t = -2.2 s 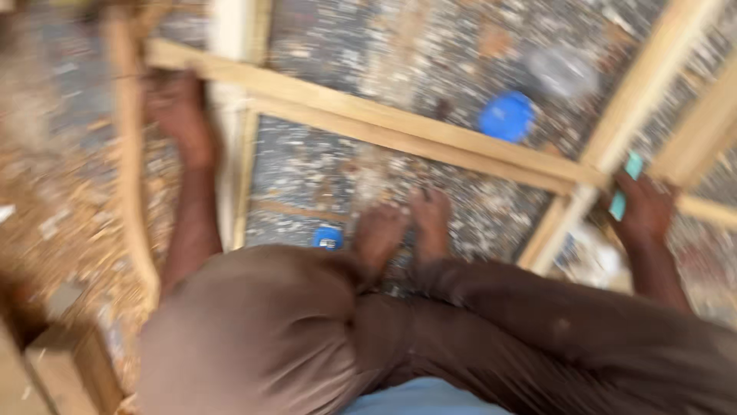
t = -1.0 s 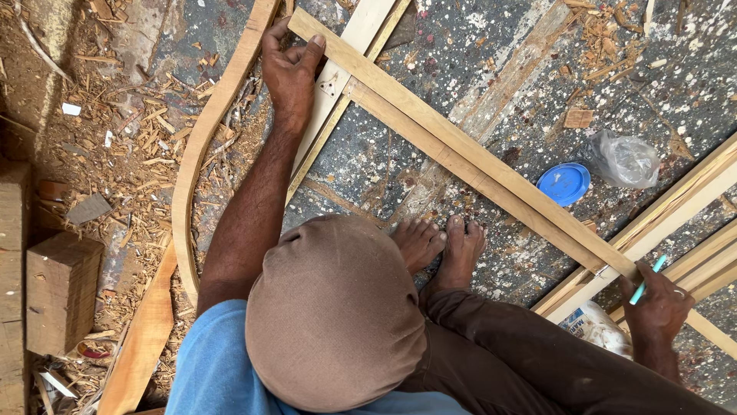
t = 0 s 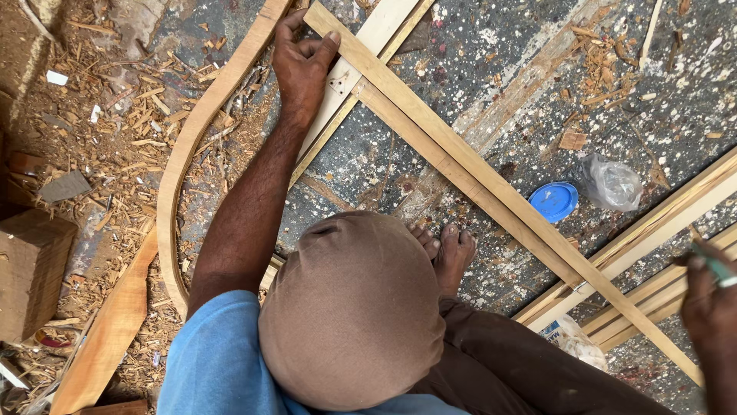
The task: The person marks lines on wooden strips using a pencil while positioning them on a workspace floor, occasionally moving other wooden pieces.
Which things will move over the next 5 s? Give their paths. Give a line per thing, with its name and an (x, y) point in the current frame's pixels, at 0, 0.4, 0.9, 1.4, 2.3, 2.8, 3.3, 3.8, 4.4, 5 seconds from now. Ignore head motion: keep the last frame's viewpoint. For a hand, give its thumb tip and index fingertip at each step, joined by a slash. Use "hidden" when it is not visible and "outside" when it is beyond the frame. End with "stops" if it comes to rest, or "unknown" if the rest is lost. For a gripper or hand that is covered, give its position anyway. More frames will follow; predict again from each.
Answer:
long straight wooden strip: (527, 214) (524, 220) (469, 172) (470, 169) (509, 217) (529, 152) (674, 62) outside outside outside
teal pencil: (716, 267) (496, 94) (395, 58) (397, 55) (457, 100) (557, 139) (700, 17) outside outside outside
left hand: (334, 40)/(307, 16) (341, 49)/(316, 28) (341, 54)/(317, 33) (342, 53)/(317, 32) (341, 53)/(315, 32) (361, 6)/outside (420, 113)/(400, 83) (420, 106)/(401, 80) (410, 105)/(398, 73) (395, 108)/(389, 74)
right hand: (690, 258)/(688, 253) (476, 91)/(476, 83) (394, 70)/(391, 62) (391, 61)/(386, 54) (439, 130)/(442, 104) (526, 179)/(538, 140) (667, 80)/(661, 38) (641, 24)/outside (636, 35)/(625, 0) (549, 49)/(546, 23)

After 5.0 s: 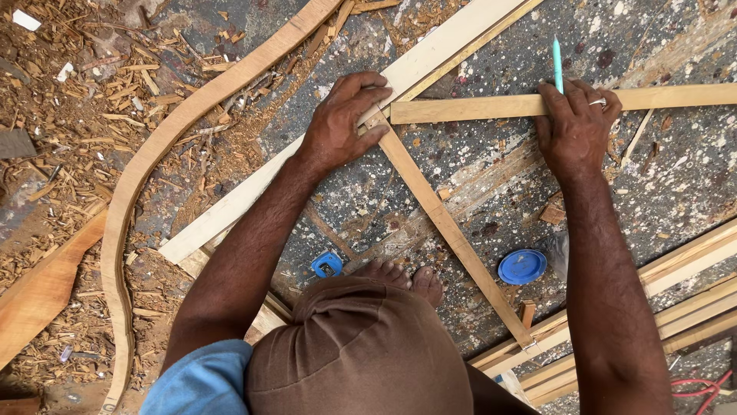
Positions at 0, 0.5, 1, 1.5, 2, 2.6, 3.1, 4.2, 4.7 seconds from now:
long straight wooden strip: (656, 98) (654, 99) (649, 97) (653, 97) (655, 97) (657, 104) (653, 106) (684, 148) (683, 147)
teal pencil: (558, 69) (556, 72) (555, 69) (553, 68) (551, 70) (610, 107) (607, 164) (640, 169) (627, 165)
left hand: (383, 127)/(386, 91) (379, 128)/(384, 97) (389, 131)/(385, 102) (383, 127)/(382, 100) (381, 128)/(381, 102) (384, 129)/(383, 100) (387, 125)/(387, 99) (408, 109)/(411, 82) (402, 107)/(404, 84)
right hand: (536, 113)/(541, 89) (535, 111)/(539, 92) (533, 108)/(538, 91) (533, 110)/(537, 91) (529, 112)/(536, 93) (560, 123)/(599, 94) (588, 164)/(605, 150) (617, 141)/(614, 143) (608, 141)/(606, 142)

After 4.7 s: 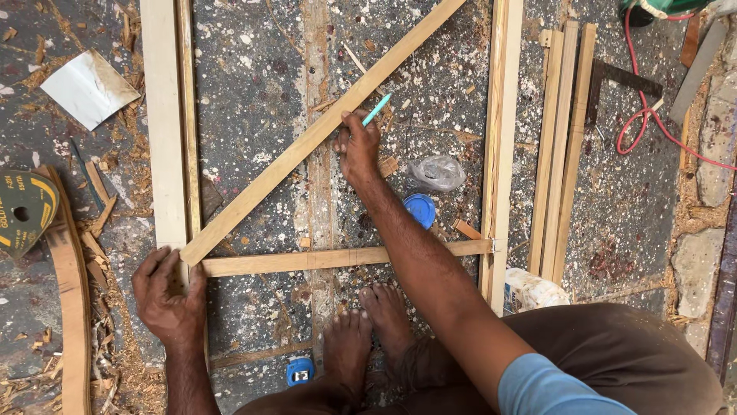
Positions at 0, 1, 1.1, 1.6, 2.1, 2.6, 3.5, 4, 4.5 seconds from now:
long straight wooden strip: (380, 71) (361, 90) (360, 92) (362, 90) (360, 90) (360, 103) (358, 113) (360, 112) (362, 107)
teal pencil: (374, 112) (369, 116) (369, 116) (371, 115) (369, 116) (377, 120) (379, 126) stops
left hand: (201, 261)/(182, 252) (199, 261)/(173, 247) (199, 260)/(174, 246) (200, 259)/(176, 246) (196, 259)/(172, 246) (192, 259)/(172, 247) (187, 262)/(168, 248) (188, 266)/(159, 249) (192, 268)/(154, 251)
right hand: (347, 115)/(348, 117) (345, 117)/(345, 121) (346, 117)/(345, 120) (347, 117)/(346, 119) (346, 117)/(342, 117) (354, 122)/(353, 120) (357, 127)/(358, 128) stops

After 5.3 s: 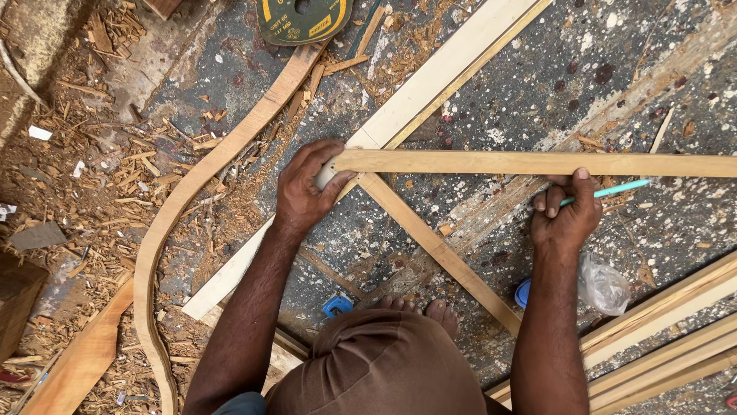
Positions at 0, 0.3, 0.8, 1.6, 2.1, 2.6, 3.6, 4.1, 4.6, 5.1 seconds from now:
long straight wooden strip: (610, 165) (605, 167) (607, 174) (620, 174) (616, 174) (612, 175) (616, 176) (630, 147) (643, 123) (647, 124)
teal pencil: (607, 191) (611, 197) (608, 204) (612, 204) (612, 203) (614, 205) (613, 208) (633, 184) (636, 159) (634, 160)
left hand: (354, 176)/(343, 149) (355, 177)/(342, 147) (351, 173)/(341, 145) (350, 173)/(340, 145) (350, 173)/(340, 145) (350, 173)/(341, 145) (352, 173)/(342, 145) (371, 185)/(356, 159) (368, 190)/(360, 163) (355, 186)/(360, 161)
right hand: (583, 172)/(573, 172) (586, 177)/(579, 179) (579, 180)/(578, 184) (581, 182)/(582, 185) (581, 181)/(581, 185) (584, 183)/(586, 190) (582, 184)/(583, 189) (610, 155)/(608, 143) (611, 135)/(603, 130) (609, 139)/(601, 131)

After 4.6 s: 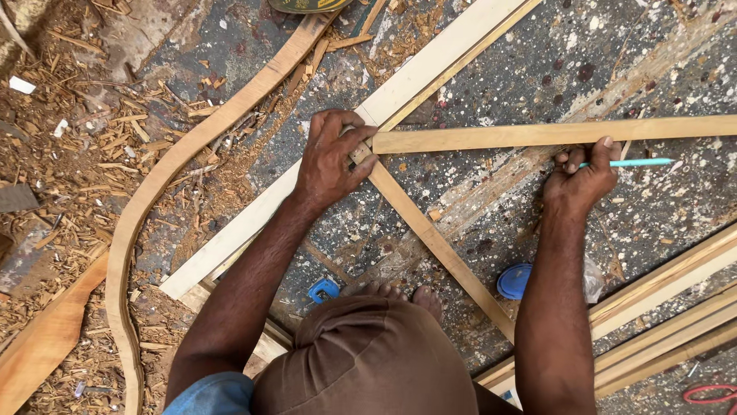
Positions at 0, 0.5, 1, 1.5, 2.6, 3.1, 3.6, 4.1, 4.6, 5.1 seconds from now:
left hand: (374, 160)/(371, 131) (361, 155)/(371, 128) (356, 148)/(370, 127) (348, 145)/(368, 121) (385, 152)/(383, 129) (362, 146)/(376, 124) (378, 151)/(377, 124) (347, 143)/(371, 108) stops
right hand: (608, 138)/(601, 133) (606, 142)/(599, 134) (594, 132)/(591, 133) (591, 128)/(588, 129) (587, 139)/(580, 143) stops

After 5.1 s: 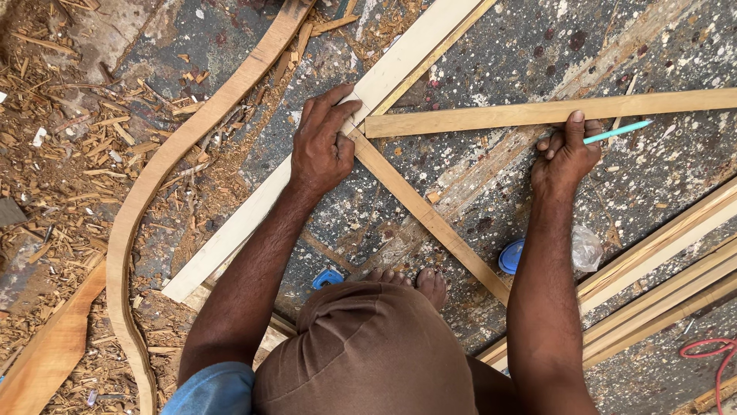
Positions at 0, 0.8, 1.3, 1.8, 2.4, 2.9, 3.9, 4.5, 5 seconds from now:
long straight wooden strip: (631, 106) (660, 104) (633, 109) stops
teal pencil: (614, 133) (624, 143) (498, 113) (437, 117) (422, 117) (421, 116) (422, 114) (424, 112) (429, 112)
left hand: (333, 137)/(354, 104) (335, 136)/(355, 106) (339, 141)/(357, 115) (343, 142)/(360, 118) stops
right hand: (581, 112)/(574, 116) (604, 119)/(599, 112) (496, 121)/(494, 93) (418, 119)/(416, 117) (406, 123)/(396, 117) (402, 123)/(395, 116) (403, 119)/(396, 114) (408, 118)/(399, 114) (410, 119)/(403, 118)

